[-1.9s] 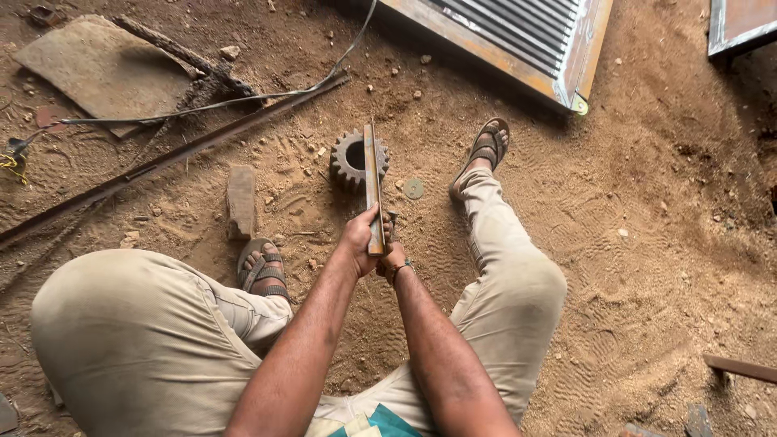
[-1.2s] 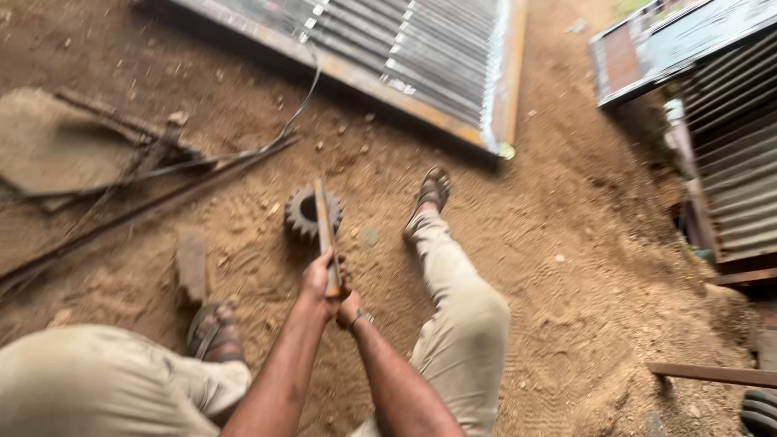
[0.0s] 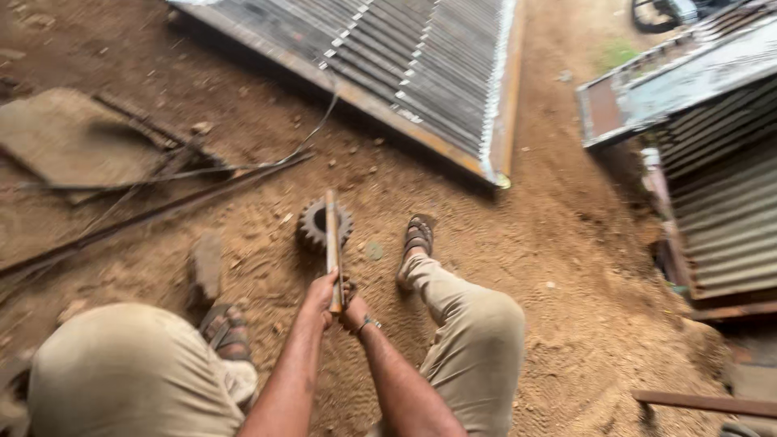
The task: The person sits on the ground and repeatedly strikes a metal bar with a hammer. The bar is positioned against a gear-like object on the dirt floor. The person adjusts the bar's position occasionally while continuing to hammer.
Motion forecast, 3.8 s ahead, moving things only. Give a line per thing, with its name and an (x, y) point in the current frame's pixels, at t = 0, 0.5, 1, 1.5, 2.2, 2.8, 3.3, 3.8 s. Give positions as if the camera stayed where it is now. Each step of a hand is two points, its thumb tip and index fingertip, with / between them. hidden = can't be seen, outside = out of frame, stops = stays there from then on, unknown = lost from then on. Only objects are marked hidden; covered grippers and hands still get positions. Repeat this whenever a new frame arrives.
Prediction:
hammer: (350, 294) (349, 284) (345, 288) (343, 287) (370, 234) (359, 231) (359, 225) (369, 226)
left hand: (337, 268)/(348, 276) (339, 271)/(354, 276) (336, 261)/(350, 268) (334, 262)/(348, 264) (319, 312)/(309, 302) (319, 321)/(316, 319) (316, 321)/(312, 322) (312, 318)/(309, 319)
right hand: (333, 297)/(335, 307) (335, 291)/(331, 300) (330, 294)/(327, 302) (330, 295)/(329, 306) (356, 262)/(364, 259) (356, 259)/(351, 268) (358, 245)/(357, 256) (367, 252)/(361, 263)

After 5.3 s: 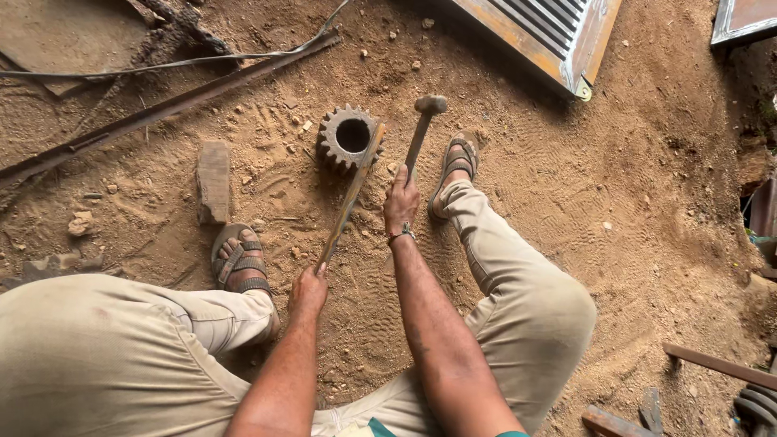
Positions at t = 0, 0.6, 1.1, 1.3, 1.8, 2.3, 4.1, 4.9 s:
rusty angle iron bar: (350, 200) (346, 212) (341, 208) (344, 209) (334, 236) (343, 222) (353, 167) (340, 152)
hammer: (418, 137) (418, 135) (384, 153) (414, 123) (376, 191) (389, 182) (352, 220) (364, 235)
left hand: (321, 272)/(318, 272) (315, 282)/(311, 287) (311, 285)/(307, 294) (312, 284)/(308, 294) (345, 252)/(332, 268) (328, 273)/(311, 302) (346, 250)/(335, 250) (357, 214)/(348, 219)
right hand: (406, 171)/(396, 178) (408, 168)/(396, 182) (386, 179)/(383, 197) (402, 163)/(396, 173) (369, 204)/(375, 224) (378, 204)/(376, 219) (361, 245)/(370, 246) (357, 248)/(354, 250)

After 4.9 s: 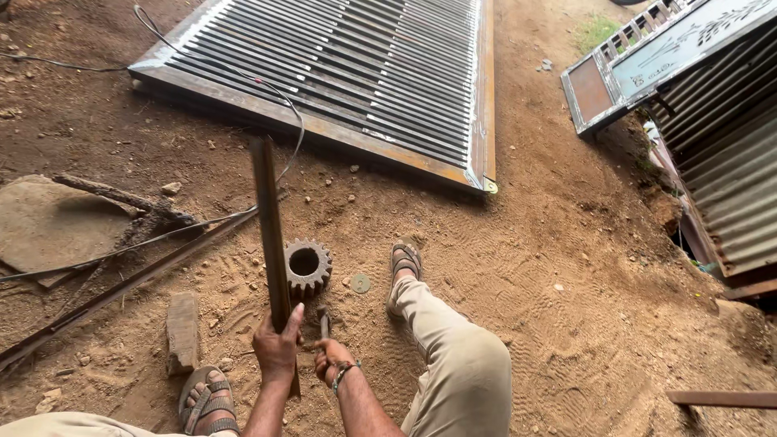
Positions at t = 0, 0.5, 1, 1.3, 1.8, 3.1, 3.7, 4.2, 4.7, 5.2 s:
rusty angle iron bar: (276, 261) (289, 266) (329, 291) (323, 297) (285, 340) (300, 322) stops
hammer: (324, 331) (340, 264) (346, 264) (342, 269) (337, 295) (348, 334) (350, 345) stops
left hand: (298, 309)/(294, 316) (314, 317)/(299, 300) (328, 346)/(326, 316) (320, 330)/(310, 316) (299, 327)/(310, 335) (306, 305)/(308, 315) (312, 314)/(315, 320) (313, 315)/(311, 319) (311, 312)/(313, 319) (310, 306)/(315, 313)
right hand: (321, 345)/(317, 347) (328, 279)/(327, 287) (334, 274)/(326, 277) (326, 284)/(323, 283) (326, 298)/(326, 300) (333, 324)/(325, 329) (335, 333)/(329, 336) (335, 334)/(333, 340) (339, 336)/(333, 341) (339, 338)/(334, 333)

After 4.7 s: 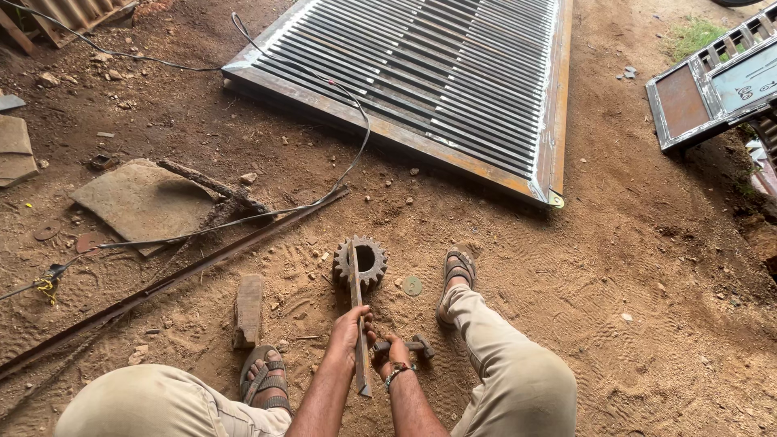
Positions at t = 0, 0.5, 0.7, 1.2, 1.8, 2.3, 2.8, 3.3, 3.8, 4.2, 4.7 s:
rusty angle iron bar: (359, 318) (358, 315) (361, 305) (360, 302) (358, 298) (361, 301) (360, 315) (361, 318) (365, 307) (381, 314) (384, 311)
hammer: (404, 346) (404, 345) (404, 343) (409, 339) (410, 338) (408, 341) (402, 315) (401, 297) (373, 272) (387, 269) (388, 260)
left hand: (367, 309)/(368, 316) (366, 303)/(371, 310) (367, 300)/(372, 306) (371, 299)/(373, 299) (360, 294)/(371, 292) (360, 303)/(372, 299) (362, 331)/(360, 328) (360, 344)/(365, 352) (363, 349)/(370, 365) (372, 355)/(380, 376) (374, 353)/(385, 375)
right hand: (389, 334)/(384, 339) (389, 336)/(385, 331) (388, 336)/(387, 329) (391, 331)/(393, 331) (393, 332)/(395, 333) (399, 333)/(399, 332) (400, 315)/(397, 319) (397, 304)/(391, 309) (372, 298)/(374, 301) (387, 294)/(389, 299) (378, 289)/(383, 294)

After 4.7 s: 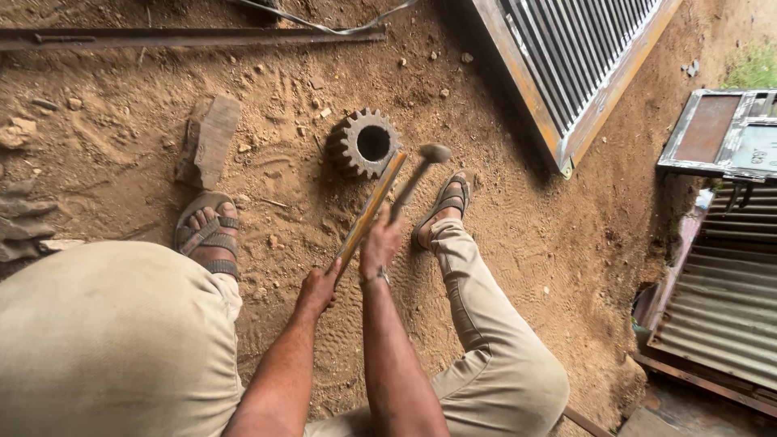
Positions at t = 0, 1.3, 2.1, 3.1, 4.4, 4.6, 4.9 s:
hammer: (413, 182) (418, 168) (395, 171) (388, 175) (398, 185) (433, 186) (405, 181)
right hand: (387, 207)/(384, 212) (399, 195)/(388, 201) (385, 194)/(375, 209) (382, 199)/(367, 210) (392, 206)/(378, 219) (407, 210)/(390, 222) (400, 208)/(387, 225)

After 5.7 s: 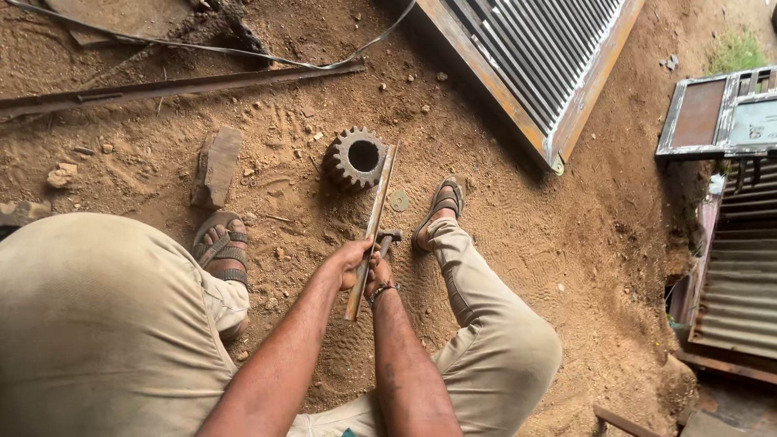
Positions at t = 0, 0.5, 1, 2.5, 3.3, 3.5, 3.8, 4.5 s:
rusty angle iron bar: (371, 232) (386, 222) (386, 219) (359, 203) (359, 202) (359, 205) (356, 202) (354, 210)
hammer: (384, 249) (393, 246) (391, 250) (431, 181) (403, 178) (427, 165) (403, 171) (417, 170)
left hand: (371, 239)/(380, 251) (387, 207)/(397, 220) (391, 220)/(391, 226) (327, 259)/(324, 258) (324, 261)/(319, 262) (324, 261)/(319, 261) (322, 261)/(316, 263) (319, 263)/(315, 269)
right hand: (379, 254)/(369, 256) (377, 249)/(365, 250) (380, 246)/(366, 247) (406, 207)/(396, 214) (396, 204)/(383, 219) (403, 197)/(396, 203) (395, 199)/(384, 214) (399, 198)/(388, 209)

